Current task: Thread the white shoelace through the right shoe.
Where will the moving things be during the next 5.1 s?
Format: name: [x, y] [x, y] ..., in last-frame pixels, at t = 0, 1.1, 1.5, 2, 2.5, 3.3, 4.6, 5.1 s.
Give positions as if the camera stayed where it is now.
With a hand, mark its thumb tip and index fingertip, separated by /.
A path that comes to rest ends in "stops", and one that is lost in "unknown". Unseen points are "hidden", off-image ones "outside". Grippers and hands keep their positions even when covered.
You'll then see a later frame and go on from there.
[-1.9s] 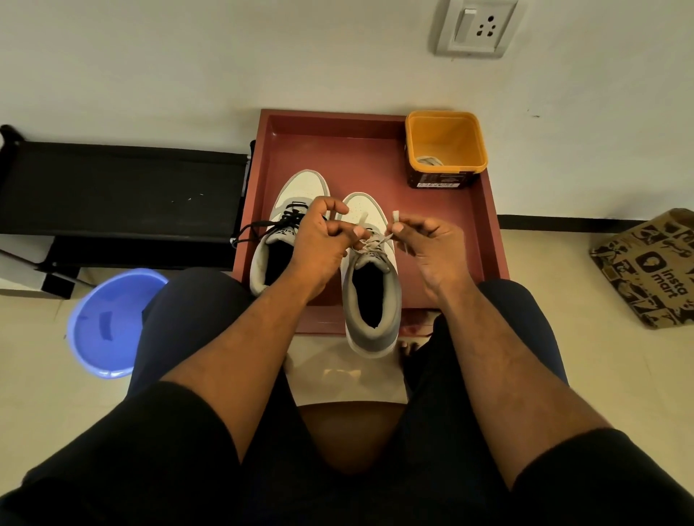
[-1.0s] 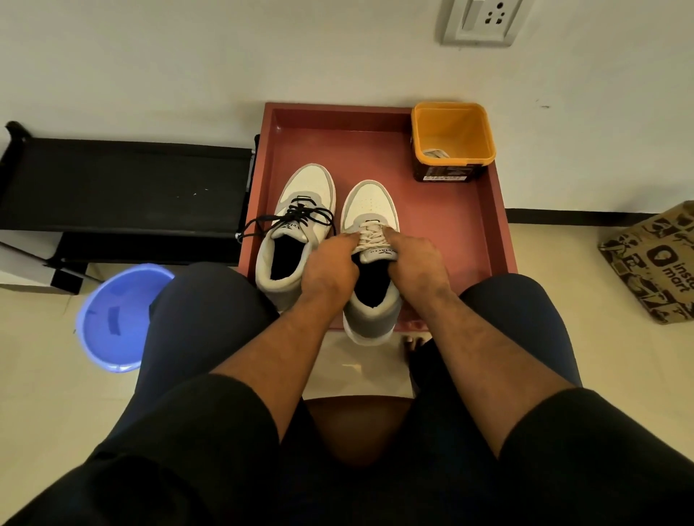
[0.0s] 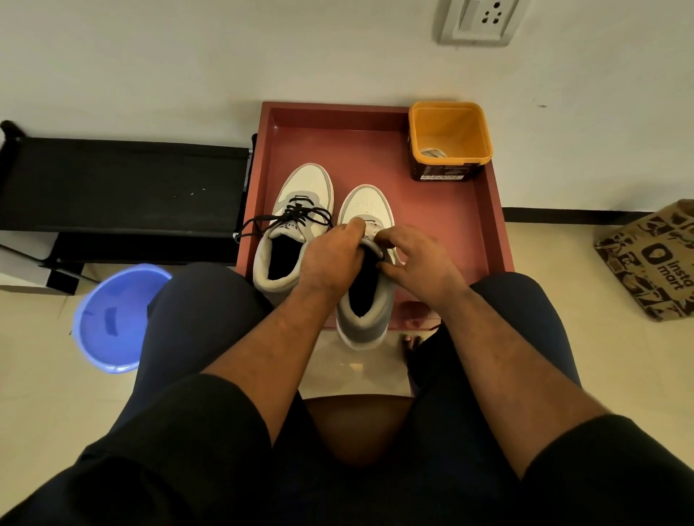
white shoelace: [371, 230] [367, 235] [371, 234] [369, 232] [369, 226] [365, 224] [365, 234] [375, 156]
left hand: [358, 238]/[356, 233] [334, 243]/[340, 235] [340, 217]/[331, 233] [338, 208]/[351, 214] [356, 224]/[354, 206] [359, 206]/[358, 213] [337, 229]/[323, 245] [353, 228]/[327, 219]
right hand: [380, 263]/[376, 243] [410, 243]/[399, 244] [405, 236]/[404, 244] [396, 217]/[397, 218] [375, 228]/[389, 206] [367, 233]/[373, 231] [386, 230]/[406, 232] [379, 255]/[402, 220]

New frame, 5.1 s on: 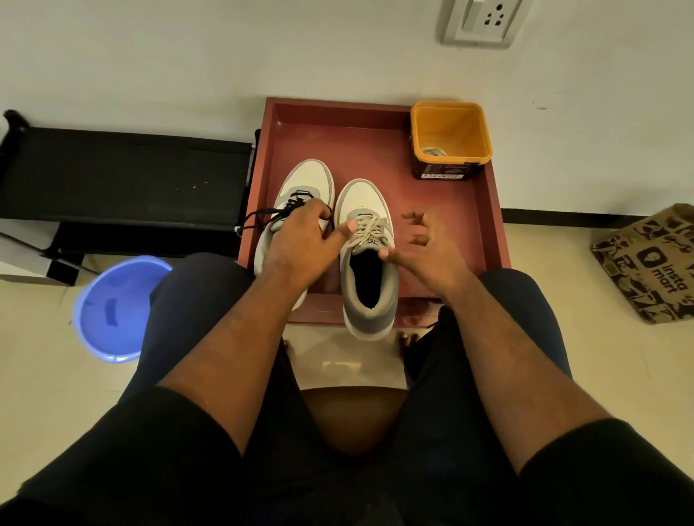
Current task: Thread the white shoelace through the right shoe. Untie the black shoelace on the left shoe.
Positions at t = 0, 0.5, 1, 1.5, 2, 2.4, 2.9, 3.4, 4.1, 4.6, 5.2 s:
white and grey sneaker with white lace: [367, 258] [366, 241] [368, 176] [369, 173] [371, 186] [381, 184] stops
white and grey sneaker with black lace: [291, 224] [291, 224] [291, 224] [300, 236] [318, 254] [330, 256] [340, 268] stops
black shoelace: [284, 209] [284, 209] [284, 209] [284, 209] [284, 209] [284, 209] [340, 245] [342, 251] [336, 247] [342, 239] [344, 241]
left hand: [355, 222]/[330, 212] [351, 243]/[347, 217] [349, 172]/[352, 166] [292, 210]/[291, 213] [317, 235]/[308, 232] [329, 239]/[327, 234] [325, 258]/[320, 223] [318, 257]/[317, 239] [206, 208]/[202, 196] [330, 239]/[333, 221] [336, 239]/[333, 242]
right hand: [380, 249]/[403, 216] [380, 235]/[378, 233] [391, 171]/[384, 176] [327, 215]/[331, 219] [362, 233]/[375, 240] [383, 220]/[394, 237] [371, 249]/[349, 225] [388, 251]/[381, 250] [478, 203]/[477, 201] [374, 246]/[365, 228] [353, 247]/[352, 247]

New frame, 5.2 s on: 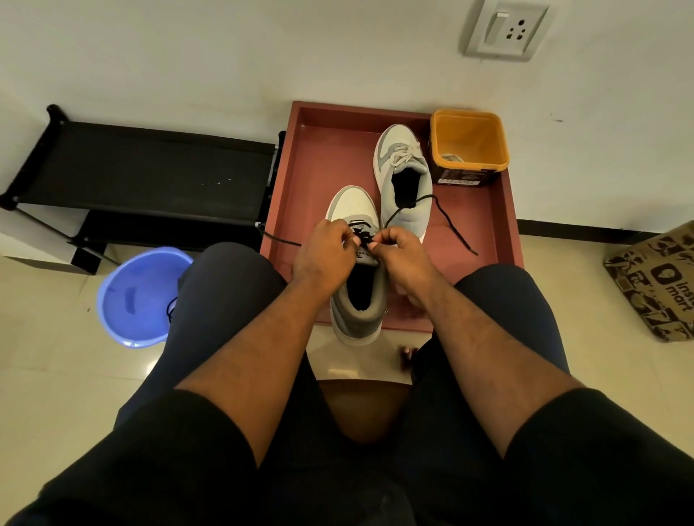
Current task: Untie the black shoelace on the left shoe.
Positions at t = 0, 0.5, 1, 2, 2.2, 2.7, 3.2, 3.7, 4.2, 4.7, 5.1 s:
left hand: [356, 235]/[353, 238] [364, 223]/[359, 244] [348, 219]/[337, 230] [263, 209]/[221, 186] [336, 233]/[350, 210] [339, 239]/[335, 246] [342, 243]/[341, 245] [343, 244]/[344, 251] [350, 243]/[340, 248] [348, 243]/[345, 249] [351, 243]/[345, 238]
right hand: [372, 244]/[372, 244] [366, 248]/[367, 247] [403, 227]/[421, 220] [446, 213]/[448, 208] [379, 248]/[377, 233] [390, 246]/[385, 251] [376, 234]/[375, 233] [396, 218]/[396, 216] [398, 219]/[396, 218] [367, 257]/[361, 235] [414, 211]/[413, 207]

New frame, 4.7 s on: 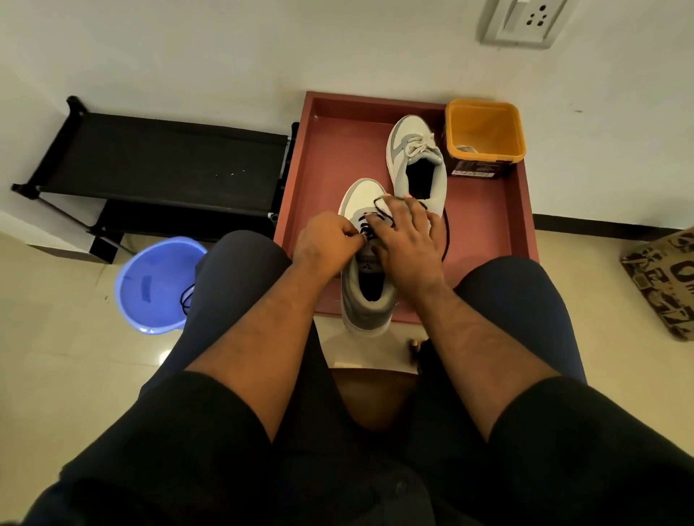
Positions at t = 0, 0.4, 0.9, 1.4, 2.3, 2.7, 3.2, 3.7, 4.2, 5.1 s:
black shoelace: [372, 224] [388, 225] [387, 228] [385, 227] [378, 230] [365, 228] [382, 232] [374, 225] [382, 229] [368, 235]
left hand: [360, 233]/[357, 239] [363, 234]/[357, 229] [380, 236]/[377, 226] [382, 236]/[379, 220] [382, 251]/[383, 237] [321, 203]/[323, 202] [379, 243]/[379, 236] [355, 203]/[346, 191] [367, 230]/[369, 229] [358, 245]/[357, 244]
right hand: [379, 248]/[373, 225] [427, 202]/[427, 197] [386, 247]/[387, 240] [387, 241]/[383, 232] [394, 251]/[389, 242] [395, 250]/[390, 246] [393, 248]/[389, 245] [393, 245]/[397, 247] [397, 245]/[399, 226] [377, 241]/[371, 235]

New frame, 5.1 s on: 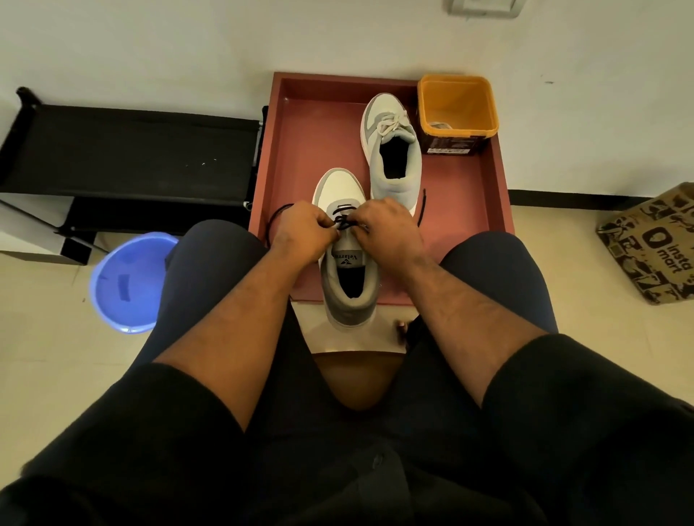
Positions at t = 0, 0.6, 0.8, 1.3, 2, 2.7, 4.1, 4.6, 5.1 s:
black shoelace: [344, 218] [347, 218] [356, 217] [354, 218] [372, 218] [362, 221] [347, 215] [338, 213] [347, 213]
left hand: [334, 229]/[333, 227] [333, 226]/[333, 226] [333, 228]/[334, 226] [334, 225]/[332, 231] [338, 220]/[330, 228] [337, 219]/[331, 218] [334, 208]/[327, 178] [272, 195]/[273, 183] [327, 202]/[331, 200]
right hand: [353, 224]/[348, 218] [361, 213]/[361, 213] [374, 211]/[375, 190] [368, 210]/[383, 176] [425, 186]/[423, 187] [398, 193]/[393, 197] [361, 231]/[366, 225] [364, 226]/[363, 229] [364, 225]/[364, 230]

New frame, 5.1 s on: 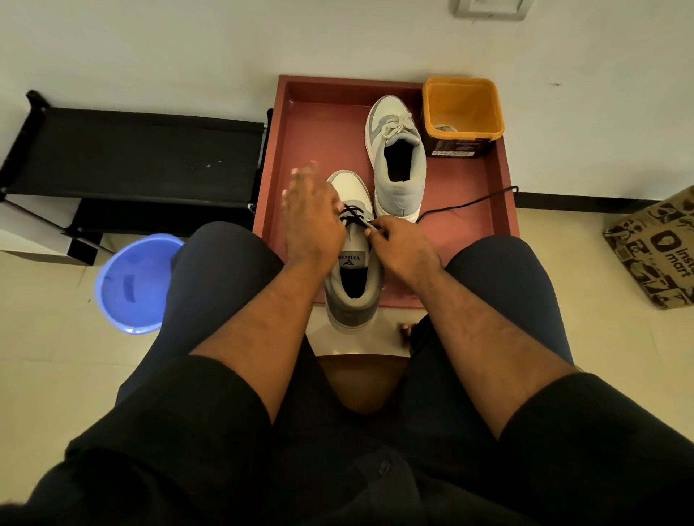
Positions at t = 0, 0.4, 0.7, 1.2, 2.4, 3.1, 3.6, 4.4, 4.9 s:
black shoelace: [351, 216] [346, 211] [353, 214] [347, 216] [368, 212] [382, 211] [357, 218] [354, 217] [388, 226]
left hand: [331, 204]/[335, 203] [307, 197]/[279, 153] [361, 242]/[357, 203] [344, 230]/[329, 209] [339, 228]/[339, 220] [342, 225]/[339, 209] [347, 226]/[343, 212] [344, 226]/[332, 208] [353, 222]/[355, 207]
right hand: [368, 227]/[368, 233] [366, 227]/[369, 230] [373, 228]/[373, 232] [354, 222]/[351, 216] [403, 190]/[400, 185] [460, 156]/[465, 155] [365, 222]/[364, 209] [360, 225]/[358, 210] [403, 199]/[412, 171]

